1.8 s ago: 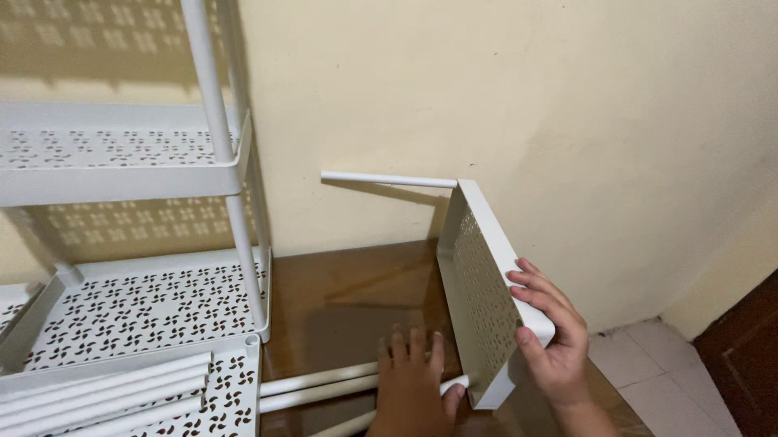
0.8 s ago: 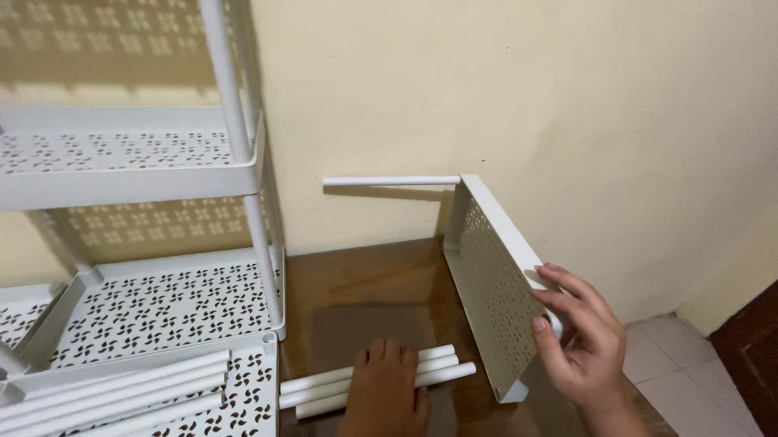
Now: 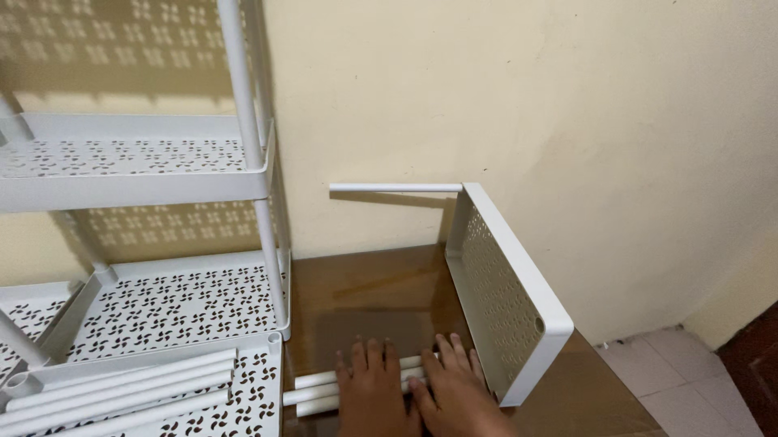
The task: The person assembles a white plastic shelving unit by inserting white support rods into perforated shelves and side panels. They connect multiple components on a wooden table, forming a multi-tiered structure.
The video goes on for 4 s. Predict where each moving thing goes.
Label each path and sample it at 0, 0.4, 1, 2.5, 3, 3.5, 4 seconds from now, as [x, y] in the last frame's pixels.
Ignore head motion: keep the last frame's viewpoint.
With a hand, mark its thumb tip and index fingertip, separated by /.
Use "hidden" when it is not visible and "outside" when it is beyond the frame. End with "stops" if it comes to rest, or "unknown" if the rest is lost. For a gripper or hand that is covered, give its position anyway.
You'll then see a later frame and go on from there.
white plastic support rod: [383, 396] [377, 396] [367, 409] [368, 416] [365, 401] [367, 392] [373, 386]
white plastic support rod: [377, 369] [375, 370] [364, 376] [367, 383] [362, 376] [364, 367] [369, 360]
left hand: [413, 393]/[386, 339] [412, 389]/[392, 343] outside [380, 421]/[372, 380] [400, 386]/[384, 345] [406, 384]/[389, 339] [409, 382]/[396, 345]
right hand: [416, 381]/[429, 351] [417, 379]/[427, 351] [406, 386]/[418, 352] [410, 385]/[411, 347] [410, 383]/[412, 353] [421, 385]/[416, 352] [544, 320]/[555, 287]

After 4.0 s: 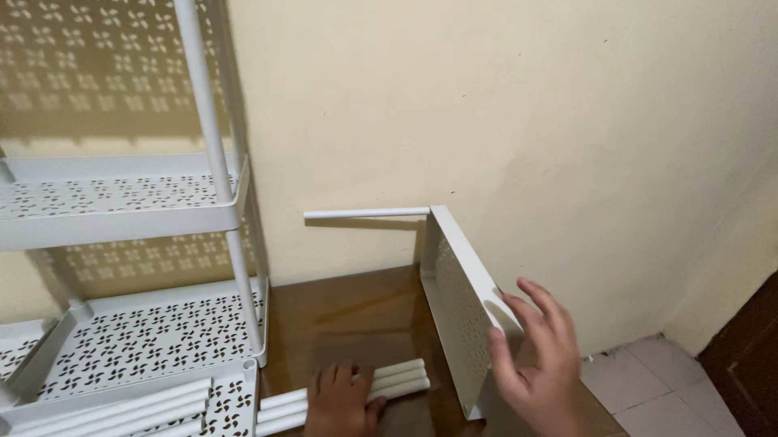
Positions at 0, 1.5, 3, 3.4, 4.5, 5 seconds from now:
white perforated plastic shelf tray: [464, 310] [441, 255] [464, 263] [460, 263] [453, 266] [461, 273]
white plastic support rod: [367, 212] [342, 154] [384, 187] [368, 214] [345, 218] [335, 231]
left hand: [383, 403]/[371, 366] [479, 304]/[482, 296] [450, 364]/[454, 338] [445, 373]/[450, 345] [445, 344]/[423, 315] [409, 291]/[400, 241]
right hand: [497, 330]/[507, 299] [470, 336]/[484, 303] [456, 332]/[495, 290] [454, 338]/[492, 294] [473, 246]/[474, 211] [469, 265]/[470, 227]

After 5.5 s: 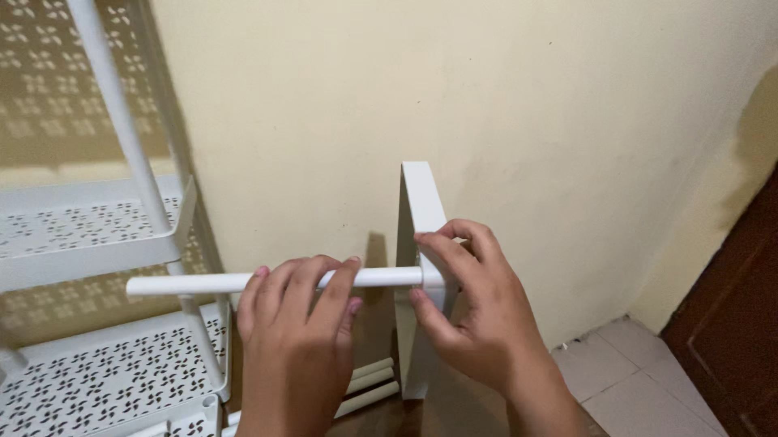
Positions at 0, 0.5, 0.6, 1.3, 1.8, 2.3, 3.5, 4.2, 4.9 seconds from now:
white perforated plastic shelf tray: [421, 277] [407, 276] [405, 277] [409, 294] [392, 298] [393, 297] [384, 306] [372, 313] [378, 313]
white plastic support rod: [275, 282] [278, 314] [276, 317] [287, 347] [292, 376] [293, 364] [308, 384] [318, 386] [336, 380]
left hand: [355, 304]/[352, 262] [349, 301]/[349, 280] [348, 300]/[347, 284] [346, 311]/[339, 324] [336, 340]/[340, 335] [364, 317]/[351, 317] [375, 316]/[362, 325] [372, 317]/[380, 347] [384, 317]/[388, 335]
right hand: [417, 293]/[418, 241] [408, 293]/[401, 243] [407, 293]/[400, 240] [403, 291]/[389, 250] [390, 308]/[368, 273] [391, 304]/[369, 271] [388, 308]/[362, 279] [375, 326]/[355, 303] [379, 321]/[359, 304]

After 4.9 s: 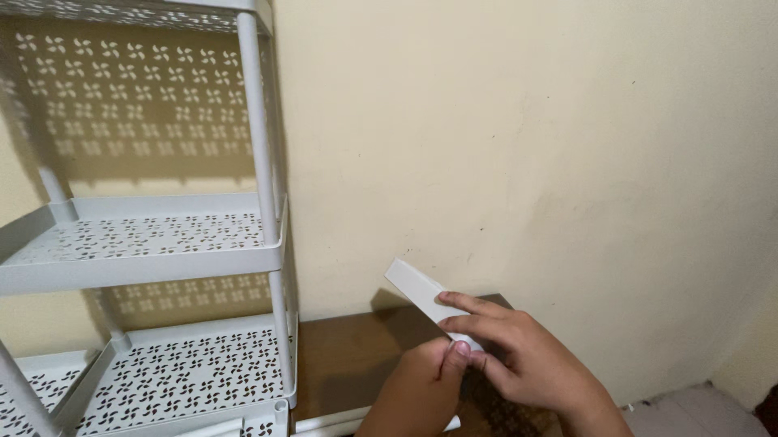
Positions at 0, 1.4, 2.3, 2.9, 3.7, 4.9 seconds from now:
white perforated plastic shelf tray: [459, 340] [466, 336] [475, 333] [495, 314] [514, 309] [524, 302]
white plastic support rod: [413, 401] [414, 393] [408, 382] [398, 425] outside outside
left hand: [463, 345]/[464, 364] [450, 349]/[451, 343] [443, 357]/[462, 319] [442, 422]/[456, 408] outside/[431, 375] outside/[413, 405]
right hand: [460, 348]/[441, 329] [465, 350]/[449, 325] [472, 343]/[456, 317] [502, 313]/[491, 285] [527, 292]/[523, 267] [581, 263]/[584, 248]

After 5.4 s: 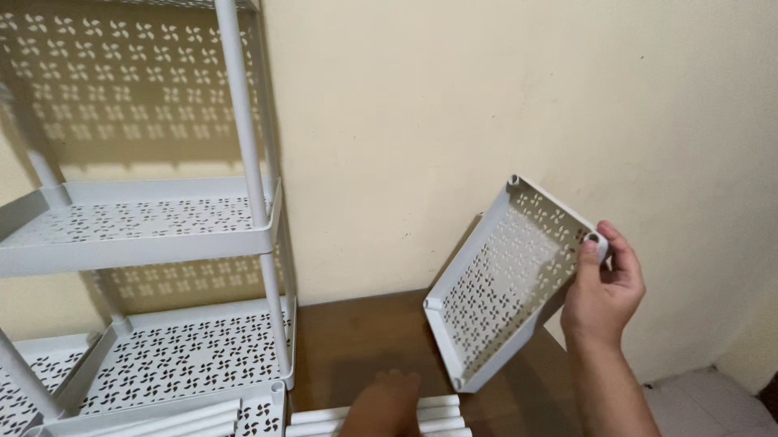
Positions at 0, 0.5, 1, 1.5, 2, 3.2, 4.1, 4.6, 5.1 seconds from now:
white perforated plastic shelf tray: [511, 282] [441, 295] [406, 327] [388, 334] stops
white plastic support rod: [407, 436] [407, 436] [407, 436] hidden hidden [376, 427] [378, 363] [379, 372] [382, 374]
left hand: [418, 431]/[410, 388] [390, 386]/[372, 365] [340, 382]/[339, 377] [344, 400]/[331, 384] [370, 406]/[350, 375] outside/[389, 422] [331, 387]/[344, 364] [332, 393]/[339, 383] [338, 391]/[336, 387]
right hand: [587, 247]/[592, 232] [533, 266]/[536, 263] [494, 318]/[501, 319] [472, 332]/[483, 332] [459, 354]/[470, 331] [424, 425]/[426, 422] [434, 365]/[418, 345] [434, 367]/[424, 361] [433, 362]/[433, 360]

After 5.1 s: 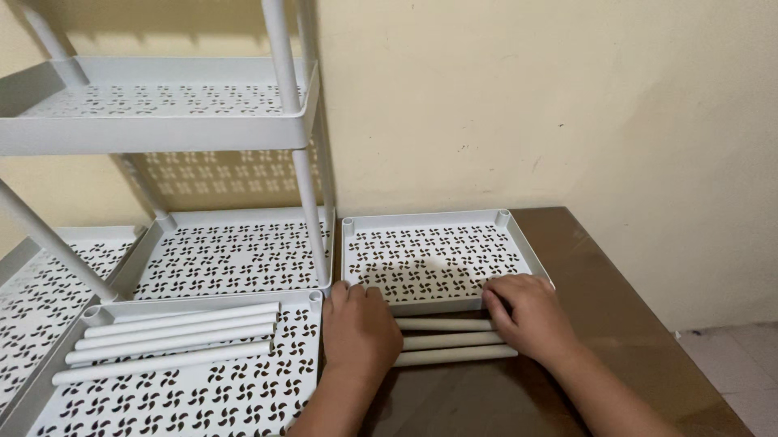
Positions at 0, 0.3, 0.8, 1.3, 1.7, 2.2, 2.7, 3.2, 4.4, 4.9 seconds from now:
white plastic support rod: [425, 357] [425, 357] [425, 357] [426, 356] [431, 355] [441, 291] [434, 294] [435, 294] hidden hidden
white plastic support rod: [423, 342] [423, 342] [423, 342] [423, 342] [423, 342] [423, 342] [423, 342] [423, 342] [436, 298] [432, 296]
left hand: [378, 313]/[376, 307] [386, 305]/[371, 302] [396, 312]/[388, 302] [436, 375]/[435, 353] [426, 370]/[433, 348] [383, 300]/[394, 281] [377, 313]/[383, 298] [378, 311]/[379, 304] [379, 304]/[384, 288] [364, 308]/[370, 301]
right hand: [489, 294]/[487, 292] [489, 297]/[485, 294] [475, 330]/[473, 319] [477, 363]/[475, 349] [488, 349]/[485, 339] [503, 294]/[500, 287] [506, 297]/[485, 287] [501, 296]/[486, 290] [494, 302]/[486, 290] [498, 300]/[478, 286]

